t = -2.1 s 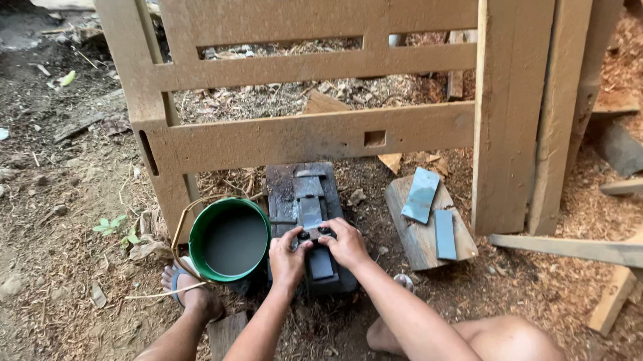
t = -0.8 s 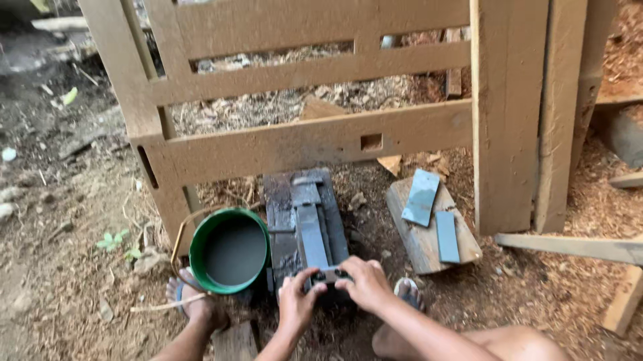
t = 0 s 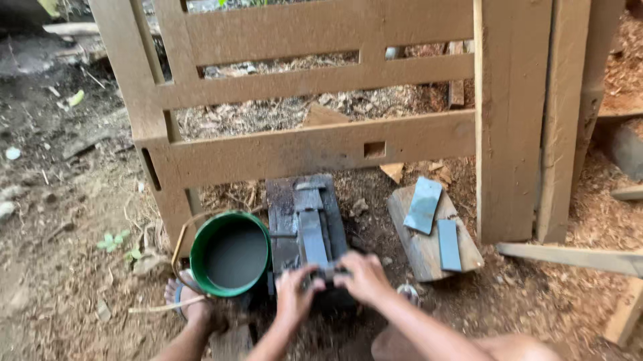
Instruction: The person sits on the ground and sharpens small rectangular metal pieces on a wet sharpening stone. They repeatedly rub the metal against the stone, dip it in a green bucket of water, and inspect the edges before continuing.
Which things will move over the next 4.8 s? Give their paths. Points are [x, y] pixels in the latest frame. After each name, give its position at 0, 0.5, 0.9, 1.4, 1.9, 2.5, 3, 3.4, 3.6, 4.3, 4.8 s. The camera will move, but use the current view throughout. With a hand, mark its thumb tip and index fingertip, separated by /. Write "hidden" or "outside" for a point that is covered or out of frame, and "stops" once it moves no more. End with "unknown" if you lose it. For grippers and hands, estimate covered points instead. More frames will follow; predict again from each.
small metal blade in a holder with two black knobs: [328, 274] [326, 241] [322, 241] [326, 286] [320, 270] [321, 283] [320, 277] [321, 247] [329, 275] [333, 270] [332, 286]
left hand: [322, 275]/[315, 257] [320, 268]/[312, 252] [315, 265]/[306, 249] [322, 281]/[311, 262] [317, 275]/[306, 260] [317, 281]/[304, 264] [317, 279]/[305, 265] [316, 271]/[307, 256] [325, 278]/[317, 262] [324, 277]/[316, 259] [327, 287]/[318, 266]
right hand: [333, 271]/[338, 257] [336, 263]/[341, 253] [330, 255]/[334, 243] [330, 282]/[332, 267] [328, 268]/[328, 257] [325, 277]/[328, 265] [325, 274]/[328, 261] [333, 265]/[335, 253] [335, 277]/[337, 263] [338, 274]/[340, 260] [335, 285]/[335, 268]

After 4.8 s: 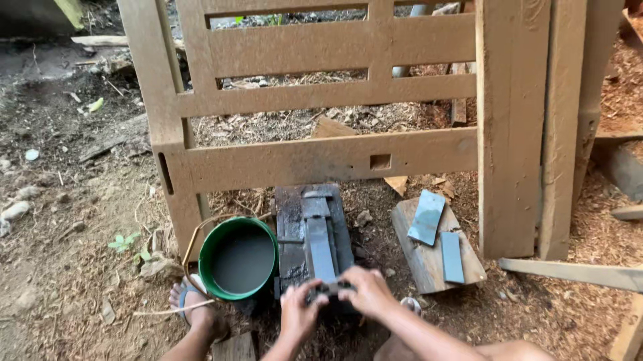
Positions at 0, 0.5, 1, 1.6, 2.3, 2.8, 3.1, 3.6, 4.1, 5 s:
small metal blade in a holder with two black knobs: [332, 288] [319, 247] [318, 266] [314, 253] [323, 275] [322, 252] [324, 257] [328, 251] [330, 289] [318, 258]
left hand: [327, 289]/[319, 268] [315, 274]/[306, 259] [316, 280]/[306, 264] [309, 272]/[300, 259] [319, 281]/[308, 265] [317, 276]/[309, 260] [321, 273]/[312, 257] [322, 270]/[314, 254] [322, 285]/[315, 265] [313, 280]/[304, 265]
right hand: [335, 286]/[335, 270] [331, 269]/[334, 256] [324, 277]/[328, 264] [323, 269]/[326, 256] [328, 272]/[332, 259] [334, 271]/[336, 260] [333, 269]/[338, 257] [334, 265]/[339, 254] [333, 281]/[337, 265] [326, 277]/[330, 262]

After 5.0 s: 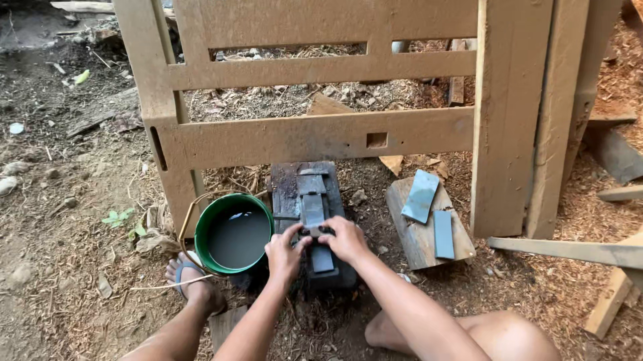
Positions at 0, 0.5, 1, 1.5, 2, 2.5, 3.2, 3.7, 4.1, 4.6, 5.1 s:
small metal blade in a holder with two black knobs: [314, 232] [314, 242] [316, 258] [308, 230] [316, 233] [324, 259] [327, 252] [324, 245] [318, 241] [312, 231] [315, 265]
right hand: [323, 250]/[327, 236] [320, 249]/[323, 235] [319, 256]/[322, 241] [316, 242]/[320, 229] [324, 243]/[326, 232] [327, 255]/[329, 241] [330, 252]/[333, 239] [330, 245]/[333, 234] [327, 246]/[329, 237] [319, 243]/[323, 231] [318, 262]/[320, 246]

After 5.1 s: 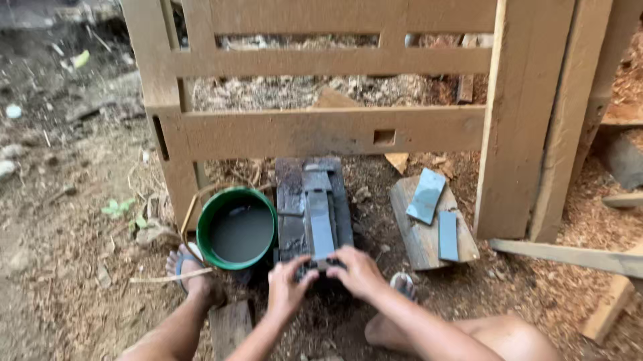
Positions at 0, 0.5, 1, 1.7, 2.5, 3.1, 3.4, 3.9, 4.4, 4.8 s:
small metal blade in a holder with two black knobs: [321, 265] [318, 241] [317, 235] [323, 226] [329, 224] [332, 258] [332, 263] [325, 251] [319, 227] [317, 224]
left hand: [318, 258]/[308, 241] [314, 253]/[305, 238] [313, 251]/[304, 236] [318, 248]/[310, 233] [325, 241]/[317, 227] [328, 257]/[321, 237] [326, 261]/[319, 242] [320, 260]/[313, 244] [316, 245]/[306, 231] [313, 243]/[302, 229]
right hand: [325, 262]/[328, 246] [324, 251]/[328, 238] [325, 246]/[328, 236] [333, 247]/[336, 236] [339, 241]/[343, 231] [337, 253]/[339, 241] [333, 260]/[338, 248] [328, 258]/[334, 244] [328, 245]/[332, 233] [325, 240]/[330, 228]

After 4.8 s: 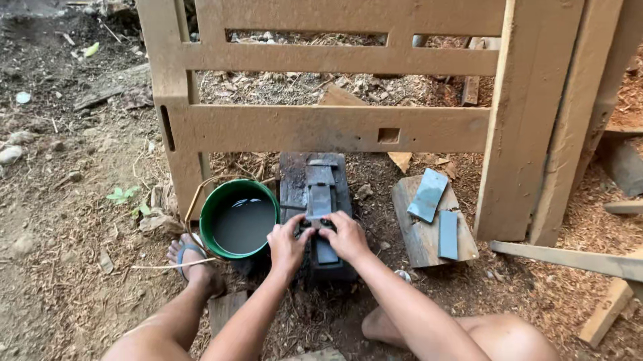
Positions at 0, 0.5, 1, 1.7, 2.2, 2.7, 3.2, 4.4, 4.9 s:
small metal blade in a holder with two black knobs: [315, 224] [319, 259] [322, 249] [327, 261] [325, 227] [328, 237] [332, 268] [316, 244] [312, 232]
left hand: [312, 242]/[301, 228] [315, 257]/[306, 242] [317, 255]/[310, 239] [321, 262]/[315, 243] [319, 251]/[313, 235] [323, 249]/[316, 234] [324, 259]/[318, 241] [312, 253]/[303, 238] [310, 248]/[300, 235]
right hand: [323, 239]/[328, 227] [324, 254]/[326, 240] [328, 251]/[331, 238] [333, 258]/[334, 244] [333, 247]/[336, 237] [335, 249]/[338, 238] [334, 258]/[334, 246] [322, 253]/[325, 241] [321, 244]/[326, 232]

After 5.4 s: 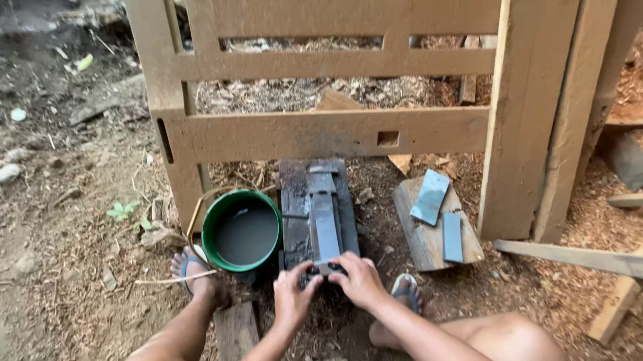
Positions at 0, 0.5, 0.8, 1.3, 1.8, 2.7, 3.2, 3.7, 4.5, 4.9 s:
small metal blade in a holder with two black knobs: [323, 269] [321, 249] [329, 269] [328, 229] [333, 251] [330, 261] [321, 235] [321, 250] [323, 275] [326, 274]
left hand: [319, 265]/[309, 251] [319, 261]/[309, 248] [324, 265]/[316, 247] [322, 256]/[315, 241] [327, 259]/[320, 244] [326, 261]/[320, 246] [314, 258]/[305, 243] [316, 261]/[308, 245] [318, 272]/[309, 257] [322, 268]/[312, 252]
right hand: [326, 262]/[329, 250] [326, 254]/[329, 243] [332, 266]/[335, 250] [338, 248]/[339, 237] [337, 257]/[338, 247] [334, 263]/[333, 251] [328, 252]/[332, 240] [328, 260]/[331, 246] [327, 269]/[330, 256] [330, 266]/[332, 252]

